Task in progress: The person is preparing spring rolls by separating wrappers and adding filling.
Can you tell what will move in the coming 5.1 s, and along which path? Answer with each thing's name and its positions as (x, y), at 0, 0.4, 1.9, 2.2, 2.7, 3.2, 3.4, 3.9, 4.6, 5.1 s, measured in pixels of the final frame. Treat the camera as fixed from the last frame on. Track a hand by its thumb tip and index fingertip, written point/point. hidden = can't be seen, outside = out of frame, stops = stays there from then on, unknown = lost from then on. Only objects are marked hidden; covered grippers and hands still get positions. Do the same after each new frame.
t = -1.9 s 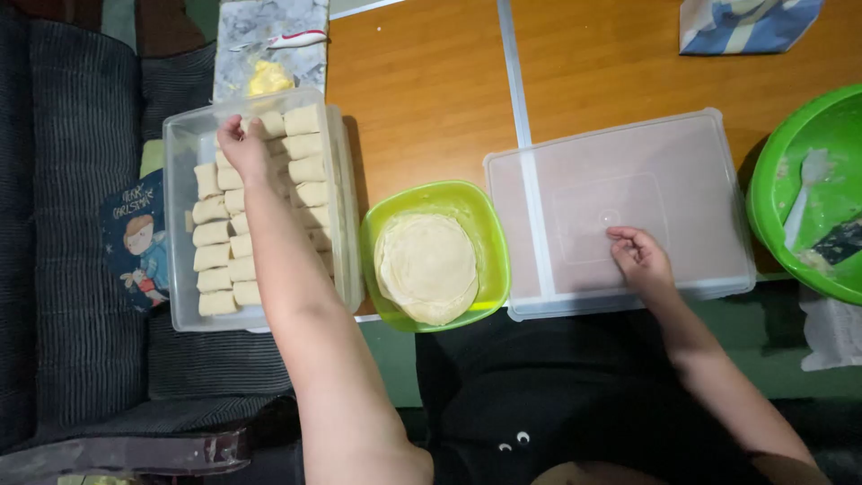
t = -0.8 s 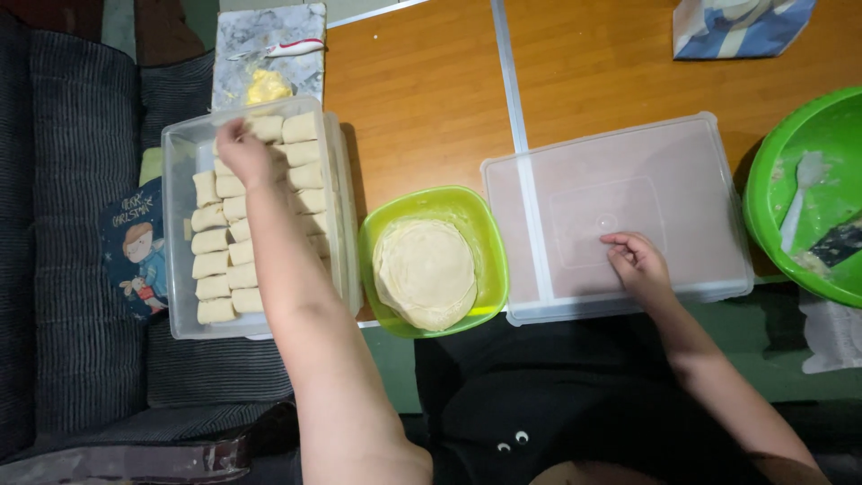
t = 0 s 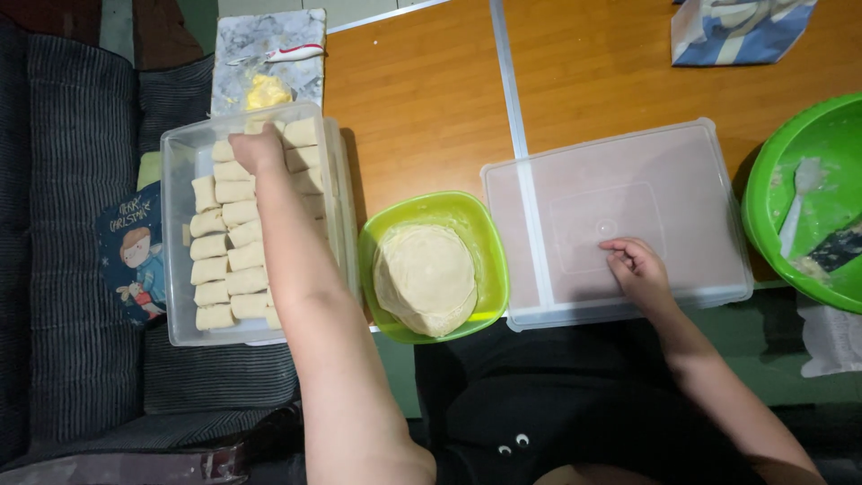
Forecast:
rolled spring roll: (261, 131) (255, 124) (572, 194) (581, 228) (587, 232) stops
left hand: (270, 124)/(241, 132) (253, 123)/(235, 128) (568, 198)/(573, 151) (575, 244)/(574, 196) (571, 253)/(576, 229) (571, 263)/(581, 252) (571, 263)/(582, 254) (572, 253)/(575, 244) (576, 246)/(579, 235) (576, 248)/(581, 232)
right hand: (609, 257)/(603, 248) (608, 257)/(602, 248) (606, 205)/(584, 195) (603, 232)/(598, 221) (591, 260)/(597, 237) (594, 269)/(587, 247) (594, 267)/(593, 251) (592, 259)/(591, 243) (597, 244)/(596, 234) (596, 256)/(595, 235)

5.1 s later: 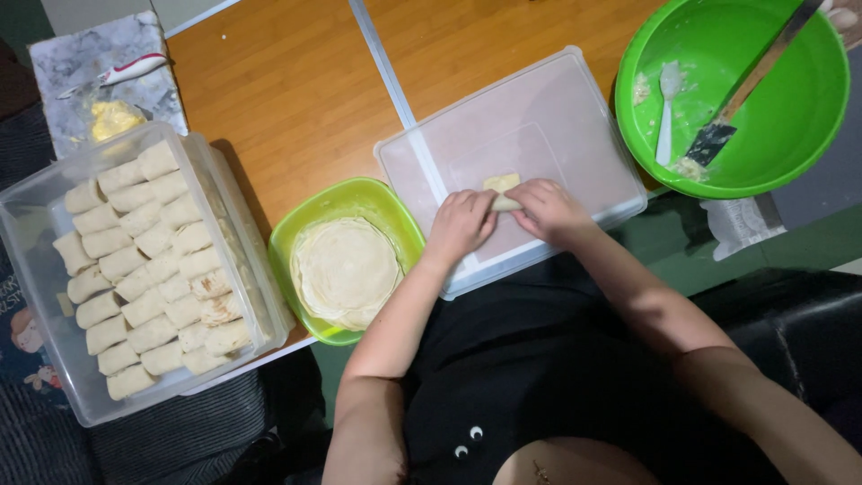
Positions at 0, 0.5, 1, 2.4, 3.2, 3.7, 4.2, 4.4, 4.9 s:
rolled spring roll: (504, 194) (508, 213) (505, 211) (465, 240) (208, 232) (109, 168) (122, 161) (116, 160) (92, 182)
left hand: (494, 214)/(494, 196) (497, 220)/(495, 209) (492, 205)/(488, 195) (467, 216)/(438, 189) (206, 198)/(212, 189) (108, 158)/(67, 163) (129, 150)/(70, 162) (128, 149)/(92, 157) (56, 160)/(61, 161)
right hand: (516, 215)/(509, 195) (519, 220)/(514, 205) (514, 202)/(507, 193) (480, 213)/(470, 207) (502, 195)/(493, 177) (519, 191)/(512, 177) (519, 198)/(512, 188) stops

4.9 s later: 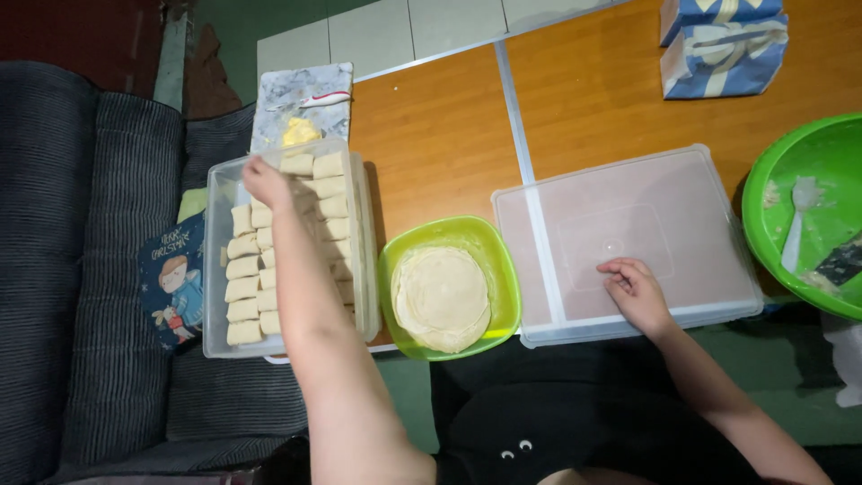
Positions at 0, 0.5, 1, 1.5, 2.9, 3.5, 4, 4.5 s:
left hand: (255, 154)/(255, 156) (389, 260)/(391, 247) (424, 305)/(403, 298) (422, 312)/(419, 301) (449, 315)/(446, 313) (444, 313)/(440, 302) (456, 324)/(448, 310) (432, 295)/(433, 284)
right hand: (608, 280)/(601, 271) (598, 284)/(590, 274) (593, 296)/(584, 286) (600, 307)/(594, 296) (595, 319)/(585, 310) (481, 305)/(472, 304) (459, 287)/(459, 283) (455, 306)/(451, 298)

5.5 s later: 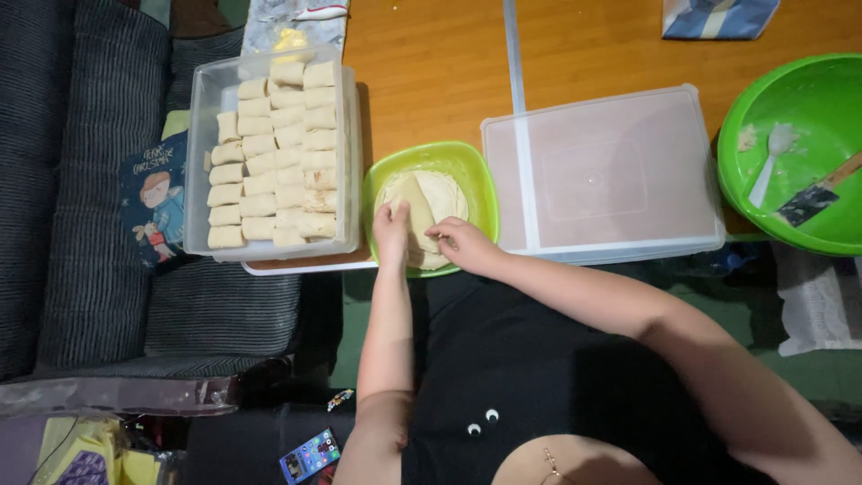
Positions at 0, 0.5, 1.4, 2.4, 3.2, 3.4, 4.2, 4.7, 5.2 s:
thin round spring roll wrapper: (415, 213) (410, 219) (411, 221) (396, 243) (424, 221) (453, 204) (560, 197) (568, 194) (574, 199)
left hand: (403, 202)/(404, 200) (394, 214)/(397, 207) (394, 213)/(400, 206) (385, 247)/(389, 235) (411, 225)/(420, 216) (436, 210)/(449, 196) (561, 220)/(575, 198) (569, 221)/(583, 199) (573, 217)/(589, 185)
right hand: (440, 242)/(427, 234) (455, 236)/(444, 230) (460, 238)/(448, 236) (459, 238)/(449, 235) (471, 225)/(463, 214) (499, 218)/(493, 204) (574, 223)/(578, 214) (584, 221)/(589, 217) (596, 208)/(599, 203)

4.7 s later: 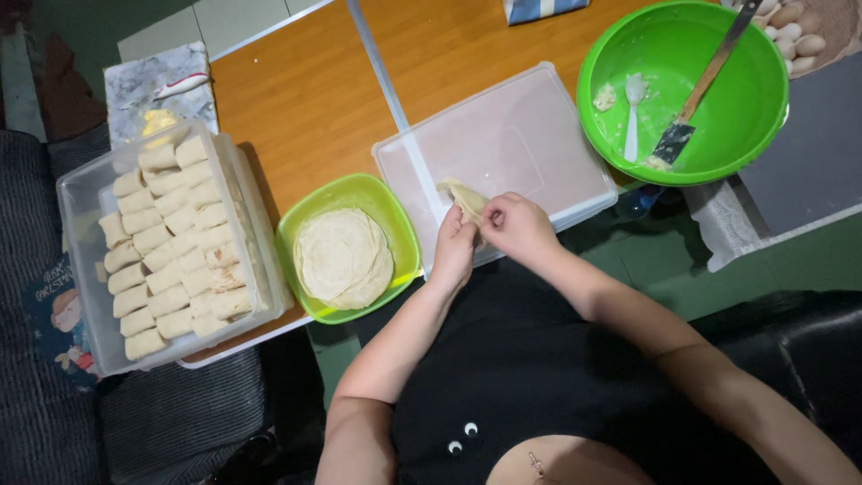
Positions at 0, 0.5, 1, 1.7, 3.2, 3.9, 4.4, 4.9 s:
thin round spring roll wrapper: (465, 201) (473, 204) (478, 199) (473, 211) (472, 211) (458, 220) (419, 229) (383, 239)
thin round spring roll wrapper: hidden hidden hidden hidden (492, 185) (509, 195) (510, 184) (551, 109)
left hand: (476, 225)/(481, 201) (479, 219)/(483, 186) (484, 213)/(483, 179) (486, 201)/(481, 193) (465, 201)/(467, 197) (450, 210)/(458, 196) (407, 216)/(416, 204) (381, 226)/(382, 212)
right hand: (485, 221)/(489, 217) (498, 204)/(498, 199) (493, 201)/(502, 184) (492, 197)/(488, 194) (493, 194)/(490, 185) (524, 175)/(504, 171) (533, 169)/(514, 155) (555, 103)/(563, 70)

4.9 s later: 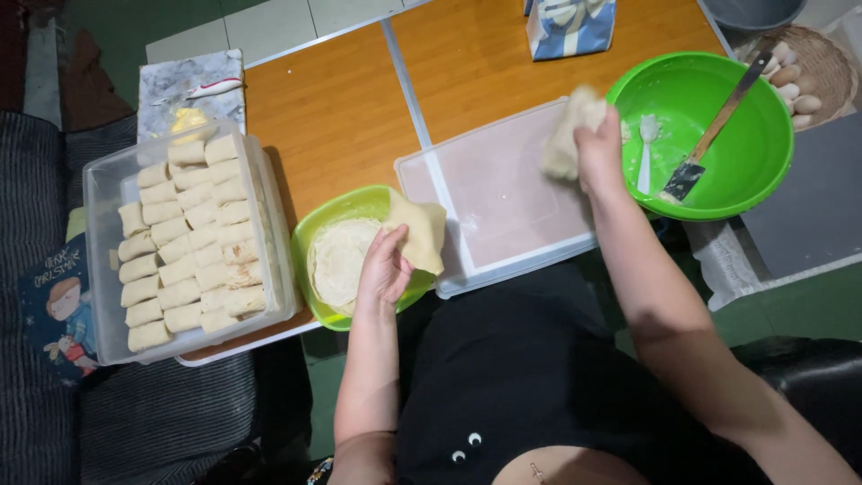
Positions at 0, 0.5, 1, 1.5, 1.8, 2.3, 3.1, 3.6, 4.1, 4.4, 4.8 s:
thin round spring roll wrapper: (418, 232) (424, 229) (433, 229) (456, 229) (471, 235) (466, 233) (478, 241) stops
thin round spring roll wrapper: (572, 135) (533, 147) (527, 154) (524, 152) (526, 164) (527, 187) (503, 221) (509, 237) (505, 227) (524, 218) (559, 170)
left hand: (401, 228)/(402, 214) (405, 229)/(408, 216) (416, 231)/(417, 222) (445, 231)/(450, 224) (463, 228)/(467, 217) (446, 214)/(429, 187) (497, 225)/(489, 213) (479, 237)/(483, 228) (481, 219)/(479, 199) (504, 198)/(505, 182) (540, 155)/(540, 141)
right hand: (577, 129)/(587, 100) (525, 184)/(519, 164) (549, 142)/(568, 116) (541, 125)/(544, 124) (539, 128)/(532, 129) (541, 163)/(530, 154) (515, 230)/(508, 212) (533, 223)/(528, 216) (527, 221)/(515, 212) (547, 202)/(542, 194) (591, 159)/(590, 155)

